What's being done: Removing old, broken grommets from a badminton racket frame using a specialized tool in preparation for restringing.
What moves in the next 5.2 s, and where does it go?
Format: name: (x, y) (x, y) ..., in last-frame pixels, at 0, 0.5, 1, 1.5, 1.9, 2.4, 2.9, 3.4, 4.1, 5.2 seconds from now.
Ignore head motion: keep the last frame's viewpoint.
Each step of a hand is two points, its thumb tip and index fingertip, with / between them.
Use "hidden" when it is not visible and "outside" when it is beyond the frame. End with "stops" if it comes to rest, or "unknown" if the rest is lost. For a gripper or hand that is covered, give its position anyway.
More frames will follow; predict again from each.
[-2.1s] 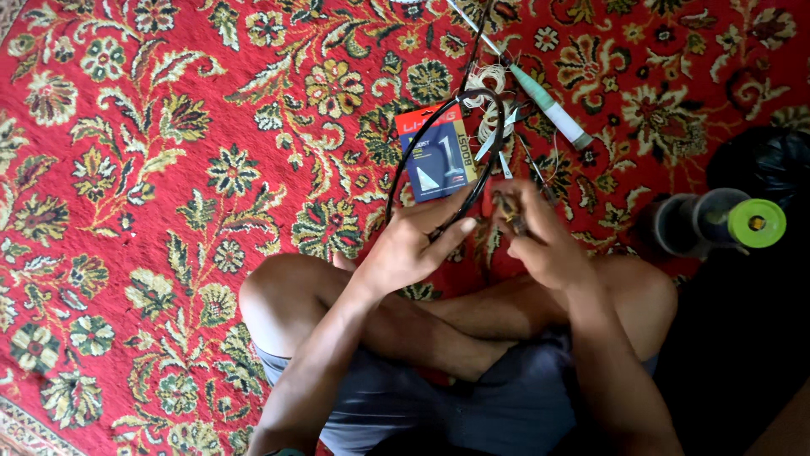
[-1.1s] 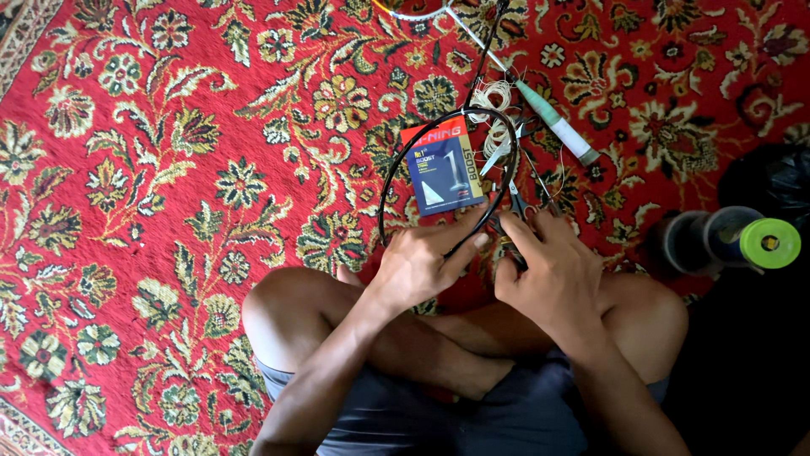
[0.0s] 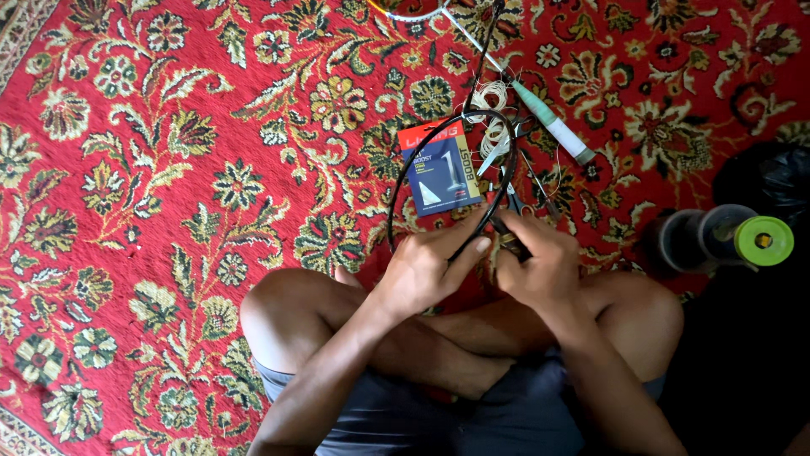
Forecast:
black and yellow grommet pliers: (510, 238) (529, 239) (517, 242) (530, 248) (527, 251) (525, 248) (524, 247) (525, 255) (516, 248) (518, 250)
left hand: (486, 245)/(490, 209) (476, 251)/(495, 211) (481, 248)/(504, 206) (492, 255)/(506, 218) (492, 258)/(506, 221) (482, 256)/(496, 218) (479, 251)/(494, 212) (487, 258)/(501, 225) (476, 255)/(491, 217) (485, 257)/(497, 221)
right hand: (510, 247)/(493, 215) (545, 275)/(508, 241) (529, 263)/(508, 212) (539, 269)/(517, 216) (536, 266)/(517, 224) (526, 274)/(499, 230) (540, 263)/(510, 218) (531, 270)/(516, 222) (527, 259)/(507, 212) (518, 261)/(501, 224)

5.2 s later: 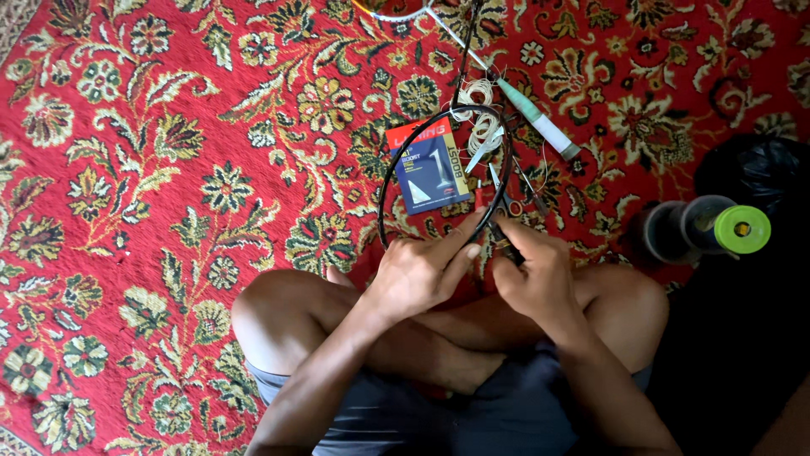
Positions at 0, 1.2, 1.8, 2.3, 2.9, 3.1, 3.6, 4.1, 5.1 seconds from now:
black badminton racket with orange grip: (453, 108) (454, 120) (423, 111) (425, 112) (419, 111) (416, 110) (416, 112) (416, 113) (422, 120)
black and yellow grommet pliers: (505, 244) (508, 223) (502, 241) (500, 248) (499, 243) (499, 249) (487, 252) (487, 252) (501, 240)
left hand: (472, 253)/(483, 216) (467, 282)/(481, 224) (454, 259)/(470, 209) (458, 260)/(478, 215) (456, 256)/(470, 210) (452, 255)/(466, 211) (452, 260)/(465, 216) (454, 261)/(468, 221) (461, 258)/(473, 216)

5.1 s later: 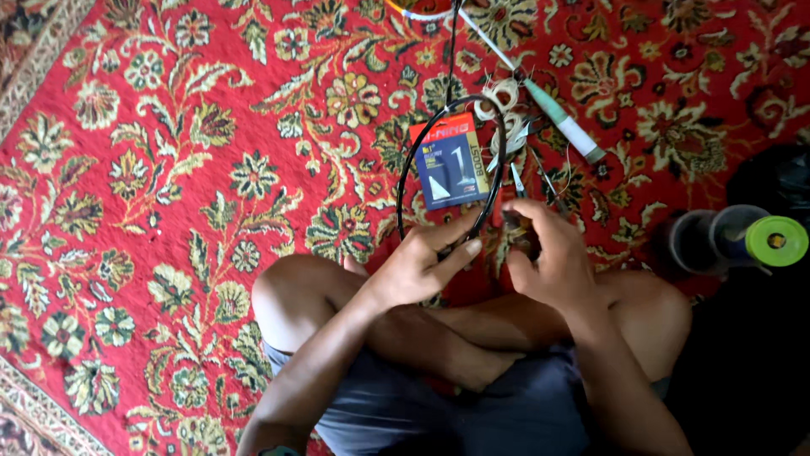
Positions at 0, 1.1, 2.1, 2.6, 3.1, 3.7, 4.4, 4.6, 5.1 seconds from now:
right hand: (521, 246)/(503, 201) (529, 248)/(499, 210) (519, 260)/(506, 216) (531, 252)/(508, 204) (533, 255)/(507, 209) (529, 252)/(506, 209) (535, 277)/(497, 248) (522, 261)/(503, 220) (546, 250)/(516, 200)

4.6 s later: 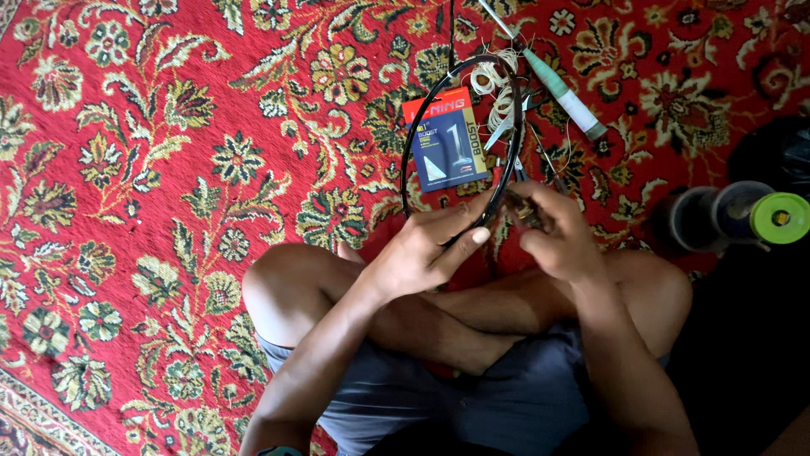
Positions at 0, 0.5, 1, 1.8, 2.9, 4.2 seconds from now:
right hand: (526, 248)/(506, 205) (555, 238)/(524, 186) (540, 241)/(517, 188) (531, 229)/(508, 199) (541, 239)/(513, 192) (535, 236)/(509, 187)

